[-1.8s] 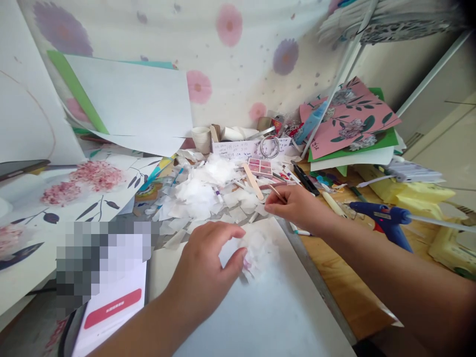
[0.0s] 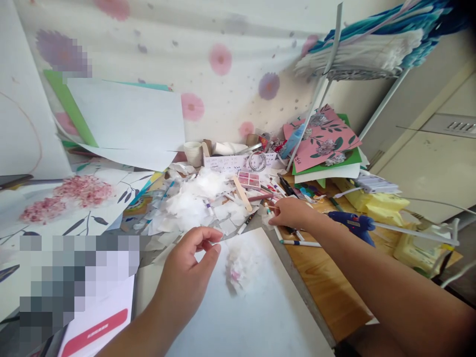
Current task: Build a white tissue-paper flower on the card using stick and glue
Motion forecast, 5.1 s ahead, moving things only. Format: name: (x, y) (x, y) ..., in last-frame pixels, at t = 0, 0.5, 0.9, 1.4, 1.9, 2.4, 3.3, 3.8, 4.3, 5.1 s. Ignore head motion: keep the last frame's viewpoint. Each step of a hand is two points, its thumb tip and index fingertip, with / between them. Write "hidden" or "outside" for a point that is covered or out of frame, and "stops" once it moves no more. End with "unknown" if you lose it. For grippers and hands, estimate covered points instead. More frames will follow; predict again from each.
pointed wooden craft stick: hidden (266, 227) (262, 229) (266, 231) (285, 273) (273, 300) (278, 257) (278, 270) (281, 265) (261, 209)
small white tissue square: (266, 220) (249, 247) (239, 250) (237, 253) (245, 270) (243, 260) (247, 270) (249, 274) hidden hidden
left hand: (219, 242)/(219, 238) (240, 261)/(236, 247) (235, 253)/(229, 264) (232, 249)/(229, 233) (243, 265)/(243, 273) (242, 255)/(240, 263) (244, 263)/(244, 267) (240, 276)/(247, 281) (238, 287)/(248, 294) (209, 266)/(216, 260)
right hand: (268, 215)/(278, 217) (256, 249)/(269, 248) (251, 250)/(253, 251) (255, 255)/(256, 257) (274, 227)/(277, 250) (300, 299)/(289, 302) (270, 263)/(270, 272) (267, 273)/(272, 284) (272, 266)/(274, 275) (255, 221)/(253, 223)

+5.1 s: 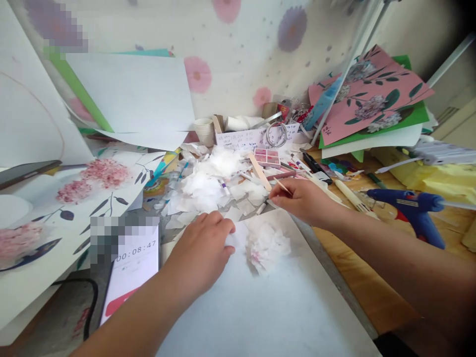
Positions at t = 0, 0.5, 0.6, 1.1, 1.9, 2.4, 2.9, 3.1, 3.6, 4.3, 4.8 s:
pointed wooden craft stick: (283, 186) (268, 217) (273, 217) (279, 251) (345, 227) (305, 245) (307, 247) (324, 227) (308, 237) (313, 230) (297, 216)
small white tissue square: (269, 203) (251, 235) (255, 232) (257, 231) (270, 246) (269, 248) hidden hidden hidden hidden hidden
left hand: (227, 245)/(234, 239) (248, 236)/(246, 242) (253, 240)/(248, 242) (252, 232)/(245, 227) (260, 251)/(260, 250) (261, 251)/(262, 252) (256, 256)/(267, 250) (251, 248)/(260, 247) (245, 254)/(262, 259) (256, 275)/(279, 268) (257, 279)/(270, 274)
right hand: (276, 199)/(273, 202) (256, 239)/(263, 241) (261, 238)/(268, 243) (282, 254)/(292, 267) (315, 217)/(314, 242) (285, 251)/(283, 256) (287, 249)/(285, 256) (296, 233)/(293, 239) (290, 241)/(288, 251) (295, 234)/(295, 242) (260, 189)/(250, 190)

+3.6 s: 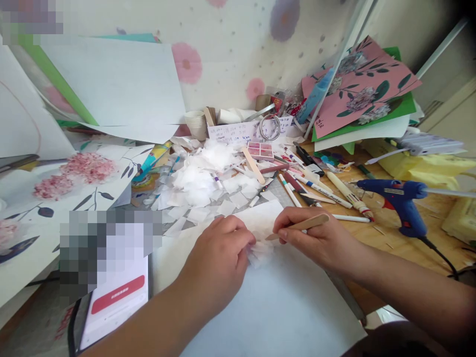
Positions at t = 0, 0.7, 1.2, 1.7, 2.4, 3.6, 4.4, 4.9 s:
pointed wooden craft stick: (299, 226) (304, 219) (288, 206) (273, 194) (299, 219) (274, 219) (300, 219) (301, 221)
small white tissue square: hidden hidden (244, 186) (246, 210) (256, 236) (250, 232) hidden hidden
left hand: (237, 246)/(254, 250) (248, 265)/(270, 258) (249, 270)/(262, 264) (229, 225)/(233, 200) (242, 241)/(258, 243) (232, 240)/(250, 241) (240, 246)/(262, 244) (235, 247)/(257, 250)
right hand: (282, 231)/(279, 240) (286, 223)/(286, 232) (253, 182)/(243, 183) (260, 198)/(256, 201) (288, 209)/(280, 223) (254, 226)/(264, 238) (284, 229)/(285, 234) (281, 227)/(282, 234)

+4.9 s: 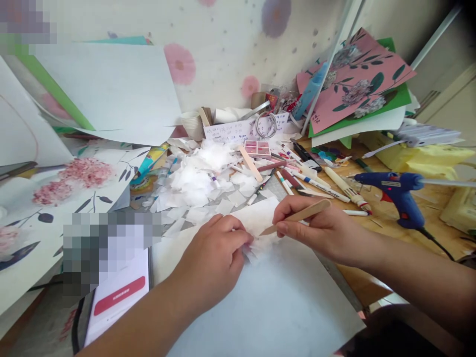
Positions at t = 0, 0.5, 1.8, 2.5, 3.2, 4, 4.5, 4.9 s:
pointed wooden craft stick: (296, 217) (282, 224) (296, 211) (222, 178) (280, 204) (293, 225) (283, 226) (267, 229)
small white tissue square: hidden hidden hidden (222, 186) (252, 226) (259, 231) (254, 234) hidden
left hand: (234, 245)/(255, 248) (233, 247)/(253, 249) (231, 246)/(251, 246) (248, 270)/(259, 270) (242, 223)/(237, 206) (251, 231)/(252, 236) (245, 229)/(250, 234) (235, 227)/(243, 229)
right hand: (277, 224)/(278, 231) (267, 231)/(267, 239) (282, 214)/(285, 225) (228, 183)/(221, 182) (259, 222)/(266, 229) (275, 232)/(277, 239) (269, 232)/(269, 238) (258, 234)/(259, 239)

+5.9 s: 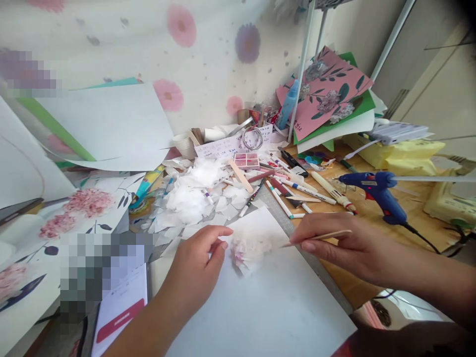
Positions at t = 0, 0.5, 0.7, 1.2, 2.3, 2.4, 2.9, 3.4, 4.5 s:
pointed wooden craft stick: (316, 238) outside outside hidden (270, 150) (280, 143) (222, 165) (250, 197) (279, 224)
white card with tissue flower: (249, 296) (233, 316) (225, 331) (287, 334) (308, 248) (324, 253) (295, 252) (269, 269) (271, 267)
left hand: (222, 242)/(232, 234) (210, 247)/(224, 240) (210, 247)/(221, 239) (218, 250)/(217, 242) (223, 243)/(235, 241) (230, 249)/(244, 248) (185, 217)/(191, 206) (206, 238)/(208, 237) (241, 265)/(253, 259)
right hand: (303, 243)/(302, 253) (295, 354)/(295, 356) outside (468, 319)/(432, 291) (264, 165)/(272, 168) (277, 164)/(282, 164) (240, 182)/(236, 183) (251, 200)/(245, 200) (336, 294)/(307, 265)

